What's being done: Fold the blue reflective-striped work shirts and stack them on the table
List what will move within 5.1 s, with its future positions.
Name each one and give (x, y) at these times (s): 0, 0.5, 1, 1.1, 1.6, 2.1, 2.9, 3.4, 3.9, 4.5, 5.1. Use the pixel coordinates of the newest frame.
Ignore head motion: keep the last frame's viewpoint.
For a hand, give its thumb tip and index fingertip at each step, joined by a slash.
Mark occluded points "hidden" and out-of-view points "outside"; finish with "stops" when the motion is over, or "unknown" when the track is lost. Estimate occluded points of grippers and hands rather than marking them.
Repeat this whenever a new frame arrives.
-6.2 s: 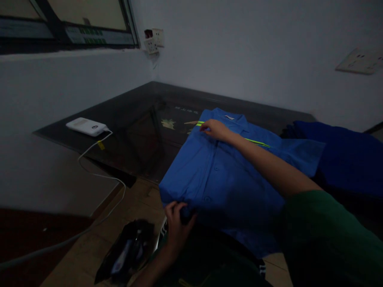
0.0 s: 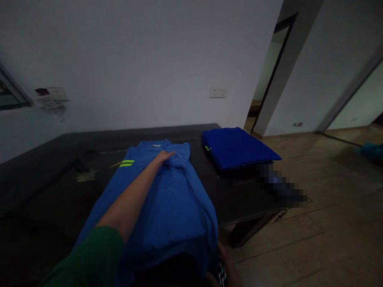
light blue reflective-striped work shirt: (160, 199) (161, 197) (153, 197) (148, 197) (142, 197) (144, 196) (143, 200) (144, 205) (142, 203) (150, 194) (151, 189)

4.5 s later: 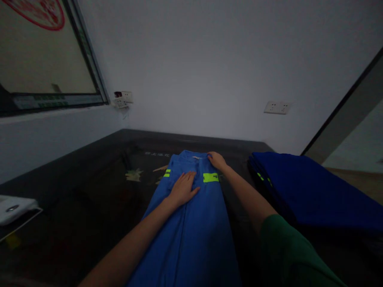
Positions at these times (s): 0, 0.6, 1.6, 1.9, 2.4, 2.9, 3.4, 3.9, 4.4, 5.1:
light blue reflective-striped work shirt: (189, 215) (189, 209) (188, 210) (187, 207) (187, 207) (188, 207) (189, 208) (189, 234) (189, 234) (191, 224)
left hand: (199, 188)/(197, 174) (200, 191)/(197, 178) (224, 204)/(222, 190) (244, 232)/(236, 206) (245, 240)/(242, 211) (240, 231)/(236, 207) (240, 230)/(237, 207) (136, 281)/(147, 274) outside (190, 197)/(194, 193)
right hand: (209, 157)/(207, 155) (207, 159)/(210, 158) (217, 159)/(213, 156) (214, 159)/(214, 161) (210, 160)/(211, 159) (206, 168)/(211, 164) (205, 166)/(211, 161) outside/(240, 282) outside (196, 191)/(194, 193)

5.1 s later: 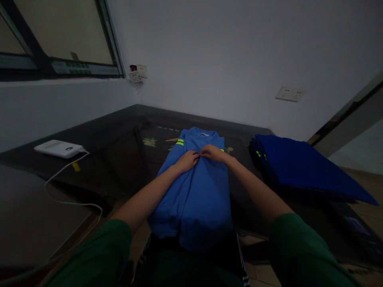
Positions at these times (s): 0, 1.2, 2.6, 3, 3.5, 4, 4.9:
left hand: (197, 160)/(200, 158) (188, 254)/(193, 234) (186, 241)/(188, 239) (201, 251)/(200, 238) (203, 241)/(211, 237) (193, 239)/(195, 233) (156, 236)/(149, 244)
right hand: (202, 156)/(200, 157) (200, 155)/(198, 155) (198, 154)/(198, 155) (196, 155)/(198, 156) (197, 155)/(198, 155) (197, 153)/(198, 154) (209, 246)/(207, 230)

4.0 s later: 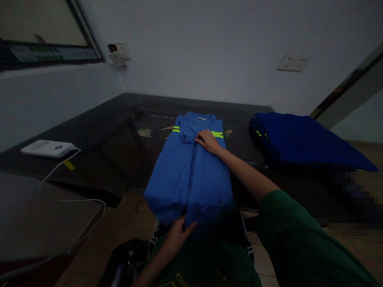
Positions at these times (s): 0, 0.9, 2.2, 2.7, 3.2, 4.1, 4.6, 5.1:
light blue reflective-striped work shirt: (193, 166) (193, 165) (202, 176) (212, 197) (251, 182) (202, 164) stops
left hand: (198, 221)/(199, 215) (162, 222)/(157, 229) (126, 229)/(129, 226) unknown
right hand: (195, 139)/(196, 139) (213, 225)/(211, 211) (283, 253)/(271, 236) outside outside/(379, 96) (227, 136)/(228, 128) (211, 144)/(211, 136) (226, 145)/(229, 138)

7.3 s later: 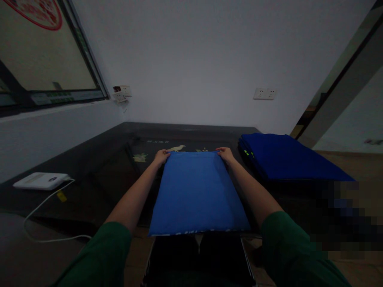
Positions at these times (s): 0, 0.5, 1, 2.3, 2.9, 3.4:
left hand: (171, 154)/(171, 153) (176, 156)/(175, 148) (186, 167)/(186, 158) (200, 230)/(203, 203) (164, 186)/(168, 179) (173, 173)/(174, 173)
right hand: (217, 154)/(216, 150) (212, 154)/(211, 148) (206, 165)/(209, 156) (212, 208)/(207, 194) (227, 193)/(222, 181) (226, 180)/(222, 178)

